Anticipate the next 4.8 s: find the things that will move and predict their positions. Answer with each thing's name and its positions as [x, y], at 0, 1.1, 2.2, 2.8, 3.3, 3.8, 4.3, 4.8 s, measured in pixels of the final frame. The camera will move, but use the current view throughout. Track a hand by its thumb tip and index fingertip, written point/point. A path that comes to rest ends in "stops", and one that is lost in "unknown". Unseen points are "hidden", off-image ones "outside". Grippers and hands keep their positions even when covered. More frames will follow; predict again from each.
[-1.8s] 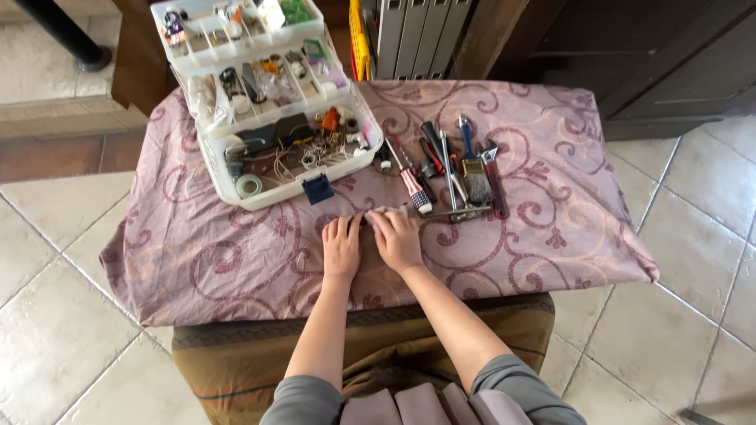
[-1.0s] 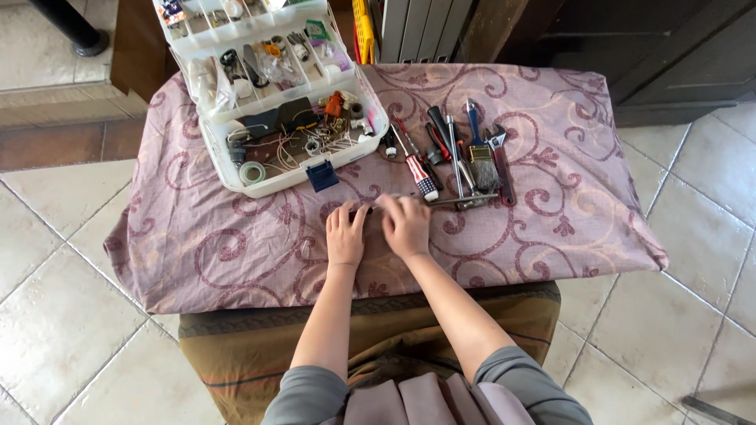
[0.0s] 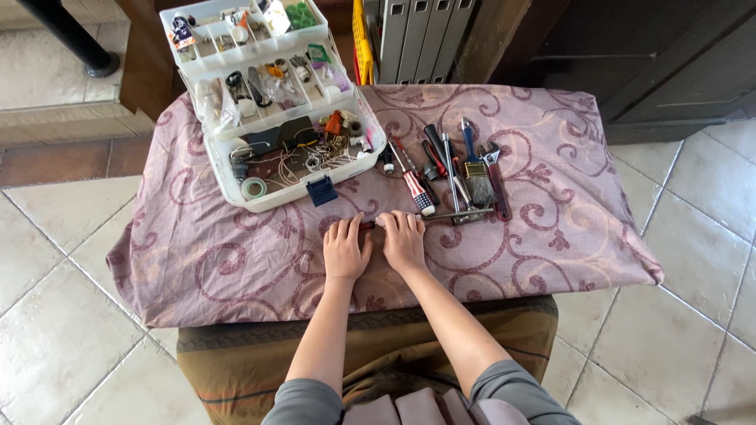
right hand: [386, 228]/[381, 217] [385, 226]/[380, 215] [383, 228]/[375, 216] [394, 222]/[390, 206] [388, 224]/[383, 214] [394, 220]/[391, 204] [389, 223]/[386, 212] [380, 228]/[375, 213]

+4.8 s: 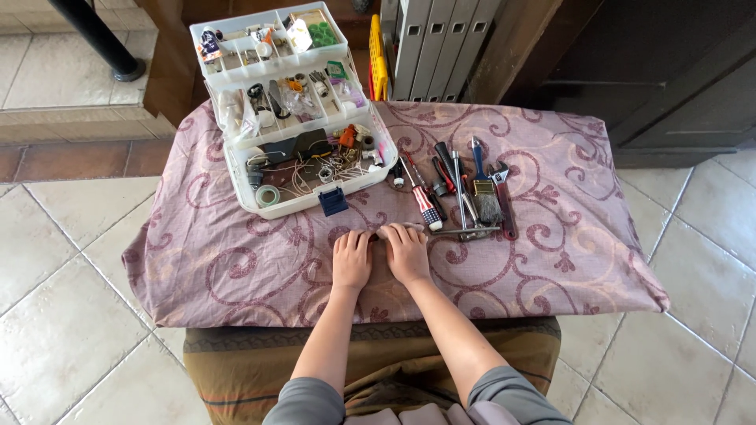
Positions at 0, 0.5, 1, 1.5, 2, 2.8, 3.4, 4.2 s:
right hand: [388, 241]/[383, 227] [388, 239]/[383, 227] [389, 242]/[384, 227] [395, 240]/[391, 223] [398, 237]/[398, 220] [392, 241]/[389, 228] [390, 241]/[386, 229] [397, 239]/[399, 224]

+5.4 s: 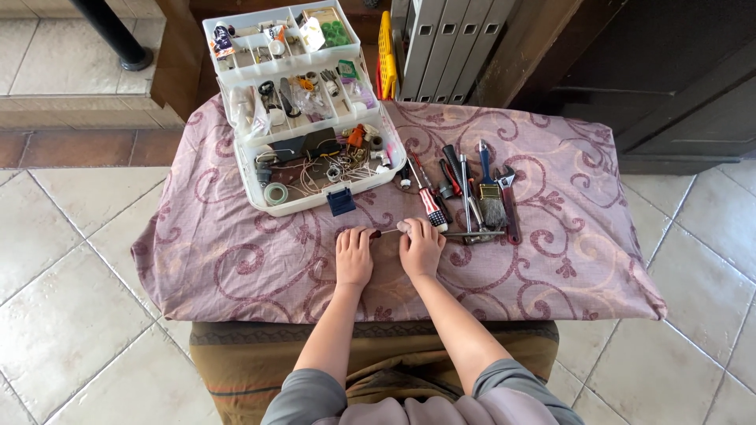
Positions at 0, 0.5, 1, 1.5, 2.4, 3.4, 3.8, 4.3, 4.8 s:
right hand: [405, 234]/[408, 220] [402, 234]/[398, 222] [397, 236]/[398, 225] [394, 239]/[394, 223] [394, 238]/[390, 224] [391, 242]/[387, 227] [396, 238]/[392, 225] [403, 230]/[400, 219] [390, 238]/[386, 225]

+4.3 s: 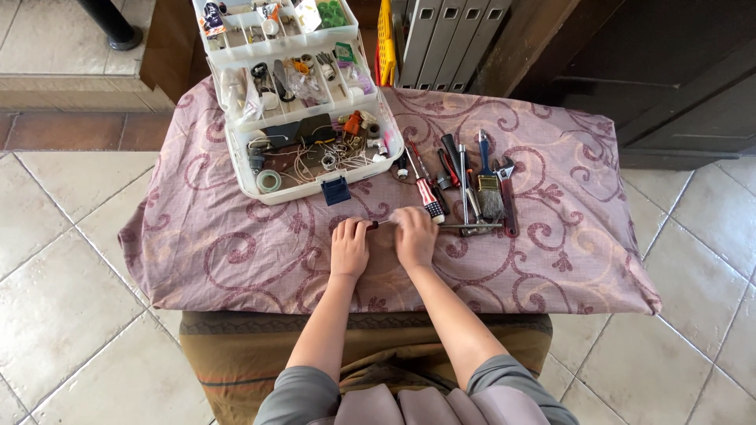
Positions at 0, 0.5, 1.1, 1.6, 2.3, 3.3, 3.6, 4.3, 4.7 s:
right hand: [399, 223]/[396, 212] [385, 231]/[381, 218] [392, 228]/[388, 215] [390, 222]/[385, 211] [397, 224]/[400, 208] [398, 222]/[401, 210] [395, 223]/[395, 213] stops

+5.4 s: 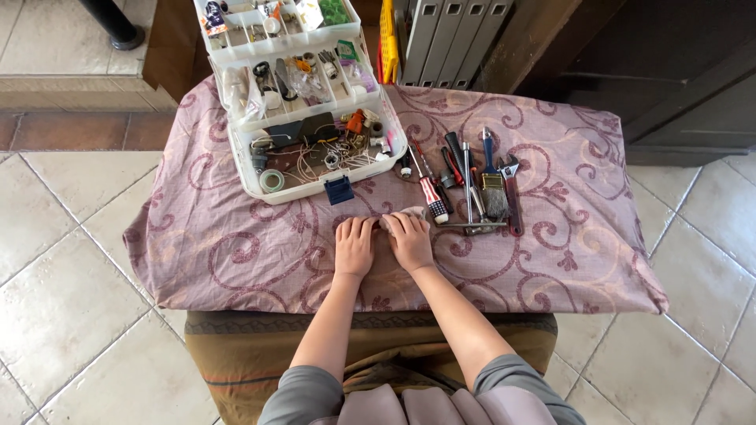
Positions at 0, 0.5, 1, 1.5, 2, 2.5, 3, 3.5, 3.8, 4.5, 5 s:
screwdriver with dark red handle: [377, 223] [378, 225] [380, 225] [378, 227] [382, 225] [385, 222] [376, 213] [390, 209] [384, 209] [379, 211] [383, 215]
small pale pink cloth: [400, 215] [401, 215] [401, 216] [400, 215] [404, 216] [409, 213] [431, 212] [393, 222] [388, 223] [386, 239] [387, 239]
left hand: [373, 232]/[374, 217] [367, 235]/[373, 221] [374, 232]/[372, 220] [371, 236]/[374, 223] [374, 233]/[372, 220] [371, 237]/[374, 218] [369, 222]/[368, 219] [382, 218]/[390, 212] [377, 221]/[383, 212] [372, 218]/[377, 214] [374, 221]/[380, 218]
right hand: [390, 232]/[385, 216] [390, 231]/[386, 216] [395, 229]/[390, 215] [390, 232]/[388, 217] [399, 225]/[399, 212] [403, 222]/[405, 208] [434, 204]/[452, 195] [396, 223]/[394, 220] [392, 228]/[396, 226] [387, 242]/[392, 237] [386, 243]/[392, 239]

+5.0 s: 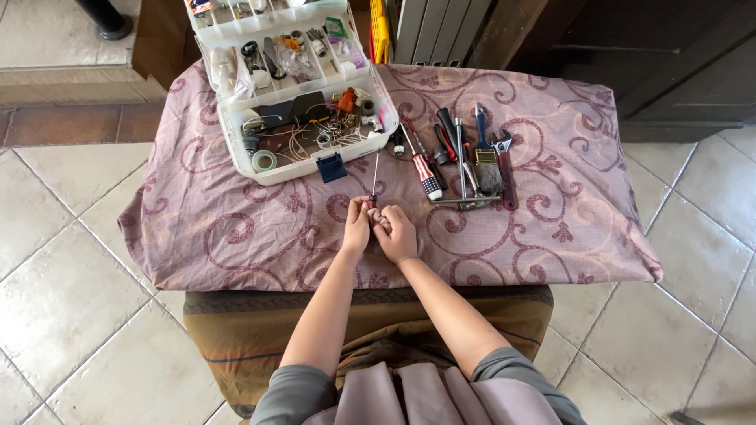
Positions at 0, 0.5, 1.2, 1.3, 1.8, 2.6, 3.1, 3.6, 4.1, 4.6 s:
screwdriver with dark red handle: [373, 195] [373, 196] [372, 198] [372, 199] [375, 197] [377, 197] [369, 207] [367, 212] [371, 213] [365, 210]
small pale pink cloth: [378, 217] [375, 214] [378, 220] [379, 219] [378, 221] [380, 214] [395, 203] [389, 207] [391, 208] [395, 203]
left hand: [365, 202]/[371, 198] [365, 204]/[372, 201] [364, 203]/[372, 200] [364, 203]/[372, 204] [367, 204]/[374, 198] [370, 208]/[373, 199] [355, 220]/[363, 200] [355, 222]/[363, 205] [366, 220]/[362, 207] [352, 217]/[355, 208]
right hand: [377, 221]/[383, 217] [379, 221]/[382, 215] [375, 223]/[384, 218] [376, 221]/[385, 218] [375, 225]/[382, 220] [378, 218]/[386, 211] [383, 217]/[381, 202] [383, 220]/[381, 199] [392, 219]/[389, 203] [392, 211]/[393, 198]

